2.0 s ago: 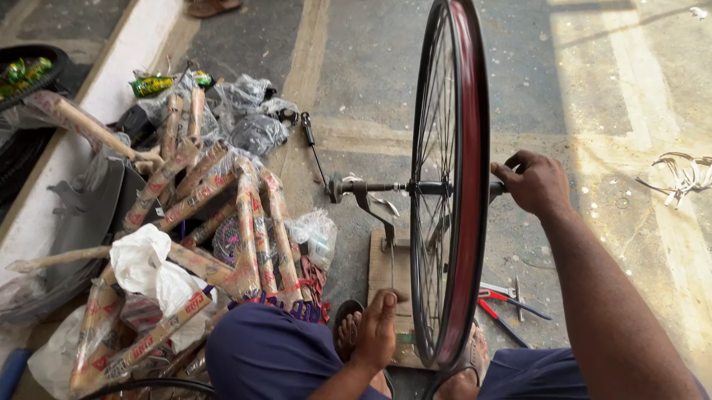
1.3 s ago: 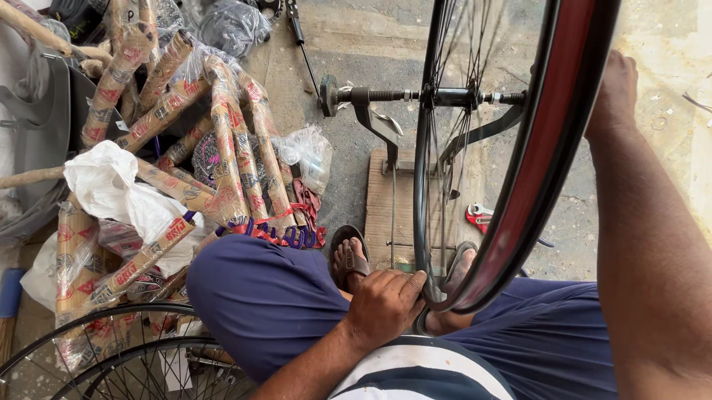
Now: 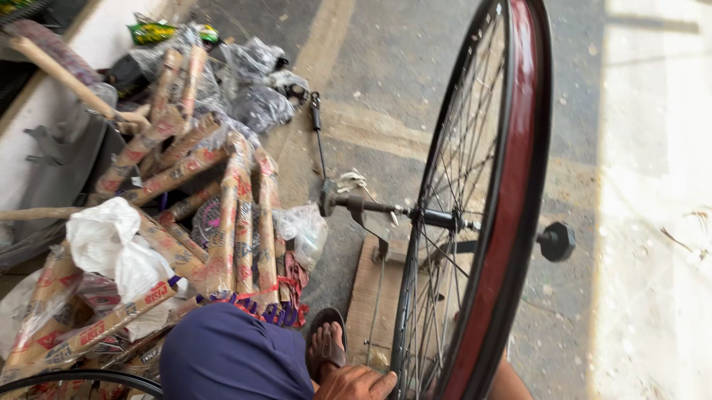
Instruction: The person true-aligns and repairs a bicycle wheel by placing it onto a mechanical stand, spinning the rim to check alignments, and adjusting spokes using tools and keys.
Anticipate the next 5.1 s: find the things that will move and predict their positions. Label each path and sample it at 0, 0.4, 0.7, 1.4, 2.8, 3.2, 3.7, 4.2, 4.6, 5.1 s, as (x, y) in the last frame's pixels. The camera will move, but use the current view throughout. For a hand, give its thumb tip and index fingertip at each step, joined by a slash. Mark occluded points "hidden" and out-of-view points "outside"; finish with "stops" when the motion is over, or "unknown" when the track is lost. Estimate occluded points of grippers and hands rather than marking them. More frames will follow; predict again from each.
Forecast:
black bicycle wheel with red rim tape: (467, 217) (461, 224) (443, 249) stops
red pliers with dark grips: outside outside outside (327, 318) (368, 290) (376, 288) (383, 289) (381, 283) stops
silver open-ended wrench: hidden hidden outside outside hidden hidden (497, 349) (462, 330) (450, 332) (459, 258)
left hand: (382, 391)/(392, 372) (371, 386)/(370, 370) outside (341, 363)/(339, 341) (386, 335)/(382, 311) (388, 329)/(379, 268) (395, 322)/(395, 269) (392, 317)/(383, 265) stops
right hand: (459, 320)/(468, 325) (484, 303)/(490, 305) outside/(582, 399) (552, 370)/(520, 350) (456, 337)/(457, 344) (449, 369)/(451, 330) (487, 293)/(486, 272) (449, 287)/(468, 263) (430, 292)/(458, 260) (436, 269)/(444, 268)

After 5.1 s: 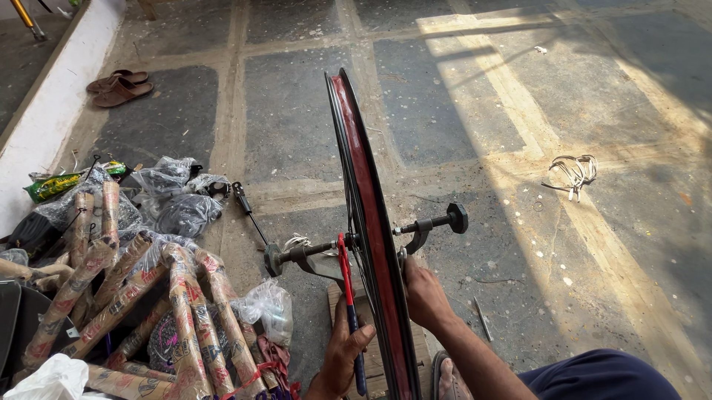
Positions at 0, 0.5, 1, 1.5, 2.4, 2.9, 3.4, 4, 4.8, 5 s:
black bicycle wheel with red rim tape: (372, 237) (372, 237) (372, 237) (372, 237) (372, 237) (384, 247) (392, 226) (418, 233) (415, 242) (410, 247)
red pliers with dark grips: (350, 302) (350, 303) (341, 307) (339, 311) outside (591, 377) (455, 306) (445, 337) (442, 345) (442, 345)
silver open-ended wrench: (403, 256) (402, 253) (402, 250) (401, 248) (458, 278) (641, 297) (516, 313) (450, 322) (459, 318) (459, 318)
left hand: (368, 325)/(346, 294) (369, 327)/(348, 293) (370, 331)/(355, 288) (372, 331)/(353, 288) outside (457, 366)/(368, 300) outside outside outside outside
right hand: (393, 276)/(400, 273) (389, 261)/(392, 247) (399, 257)/(396, 273) (395, 265)/(402, 253) (447, 318)/(442, 313) (579, 339)/(568, 338) (454, 316)/(465, 307) (454, 334)/(459, 325) (430, 354)/(430, 355) (427, 363)/(424, 356)

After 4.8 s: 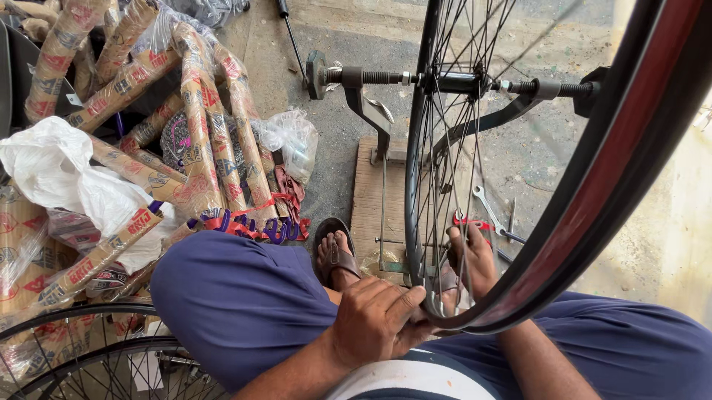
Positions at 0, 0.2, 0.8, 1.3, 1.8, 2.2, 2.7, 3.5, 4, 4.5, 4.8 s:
black bicycle wheel with red rim tape: (506, 106) (510, 107) (506, 106) (506, 103) (508, 105) (507, 106) (505, 106) (528, 76) stops
small metal spoke key: hidden hidden hidden (456, 226) hidden hidden hidden (453, 245) (447, 243) (427, 246) (429, 246)
left hand: (441, 327)/(424, 288) (461, 353)/(442, 308) (426, 319)/(420, 286) (416, 300)/(414, 277) (416, 306)/(415, 279) (443, 334)/(427, 303) (413, 296)/(415, 278) (433, 232)/(418, 183) (426, 221)/(426, 220) (427, 225)/(427, 217) (425, 257)/(434, 241)
right hand: (453, 234)/(451, 235) (447, 241)/(446, 234) (450, 231)/(443, 235) (451, 229)/(449, 235) (406, 260)/(402, 251) (418, 255)/(418, 252) (444, 235)/(444, 227) (453, 251)/(450, 229) (447, 245)/(441, 233) (424, 258)/(423, 242) (431, 263)/(427, 250)

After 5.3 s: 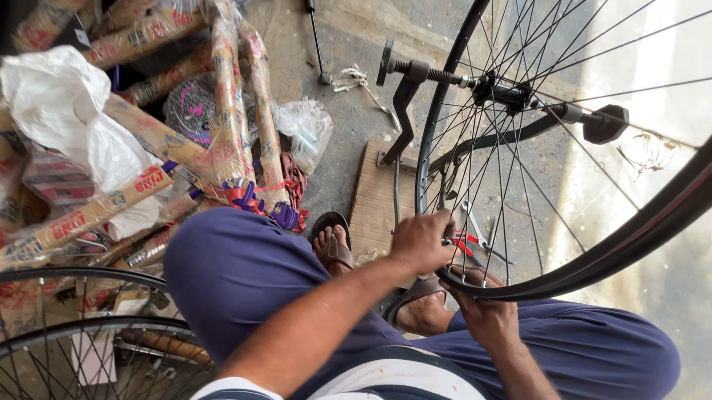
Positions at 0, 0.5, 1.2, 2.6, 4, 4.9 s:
black bicycle wheel with red rim tape: (534, 102) (550, 100) (539, 107) (534, 106) (528, 108) (533, 103)
small metal spoke key: (447, 241) (475, 263) (446, 246) (446, 252) (440, 240) hidden
left hand: (458, 253)/(446, 231) (475, 270)/(491, 263) (449, 259)/(451, 244) (450, 219)/(435, 205) (458, 228)/(442, 190) (473, 232)/(453, 205)
right hand: (447, 286)/(451, 270) (495, 299)/(497, 289) (487, 300)/(495, 285) (469, 264)/(453, 237) (444, 239)/(444, 236) (450, 249)/(443, 238)

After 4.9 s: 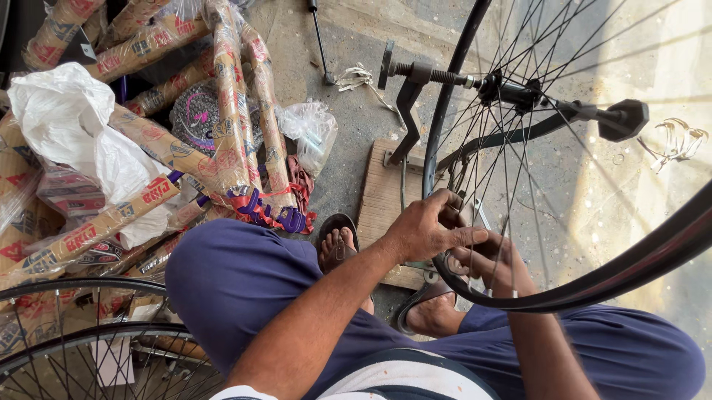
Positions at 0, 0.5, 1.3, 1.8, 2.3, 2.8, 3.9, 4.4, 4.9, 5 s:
black bicycle wheel with red rim tape: (543, 102) (543, 103) (547, 111) (537, 108) (521, 109) (543, 111) (539, 107) stops
small metal spoke key: hidden hidden (455, 256) (443, 255) (451, 258) (455, 242) (450, 245) (477, 242) (458, 249) (458, 249)
left hand: (482, 238)/(461, 209) (475, 234)/(454, 195) (455, 216)/(440, 177) (452, 218)/(439, 180) (454, 226)/(442, 188) (465, 222)/(441, 173) (470, 228)/(448, 184) (454, 222)/(455, 219) (459, 256)/(455, 242) (459, 260)/(458, 247)
right hand: (458, 254)/(451, 242) (445, 257)/(448, 240) (460, 262)/(455, 246) (431, 254)/(448, 253) (455, 271)/(467, 261) (459, 246)/(456, 232) (438, 253)/(451, 251) (479, 247)/(475, 231) (467, 265)/(459, 250) (469, 275)/(461, 259)

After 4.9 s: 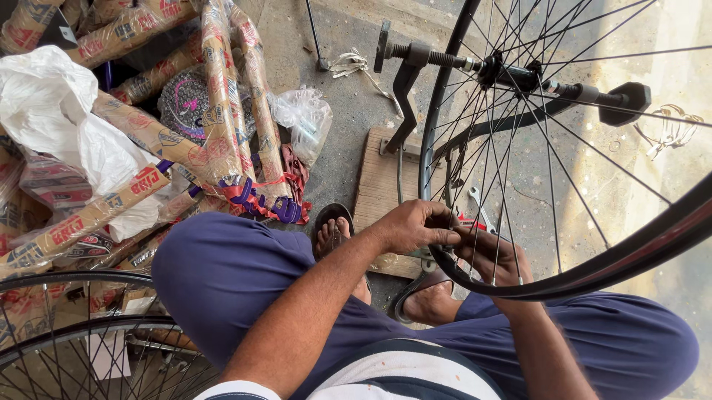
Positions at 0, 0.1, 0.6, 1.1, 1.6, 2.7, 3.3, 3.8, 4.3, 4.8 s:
black bicycle wheel with red rim tape: (541, 89) (539, 89) (541, 90) (544, 88) (546, 85) (551, 87) (551, 98) (614, 89) (553, 105) (556, 101)
small metal spoke key: (456, 236) (457, 236) (452, 235) (452, 233) (467, 252) (455, 241) (454, 237) (472, 199) (488, 195) (482, 203)
left hand: (458, 242)/(454, 229) (458, 247)/(457, 234) (460, 250)/(453, 236) (464, 240)/(444, 213) (468, 264)/(465, 251) (467, 252)/(454, 233) (445, 252)/(433, 234) (553, 335)/(522, 282) (446, 279)/(448, 258) (459, 282)/(462, 261)
right hand: (466, 252)/(457, 236) (467, 261)/(460, 245) (448, 280)/(453, 262) (452, 279)/(451, 263) (475, 292)/(471, 280) (475, 294)/(472, 279) (468, 239)/(466, 225) (467, 208)/(463, 187) (482, 202)/(491, 186) (480, 213)/(483, 199)

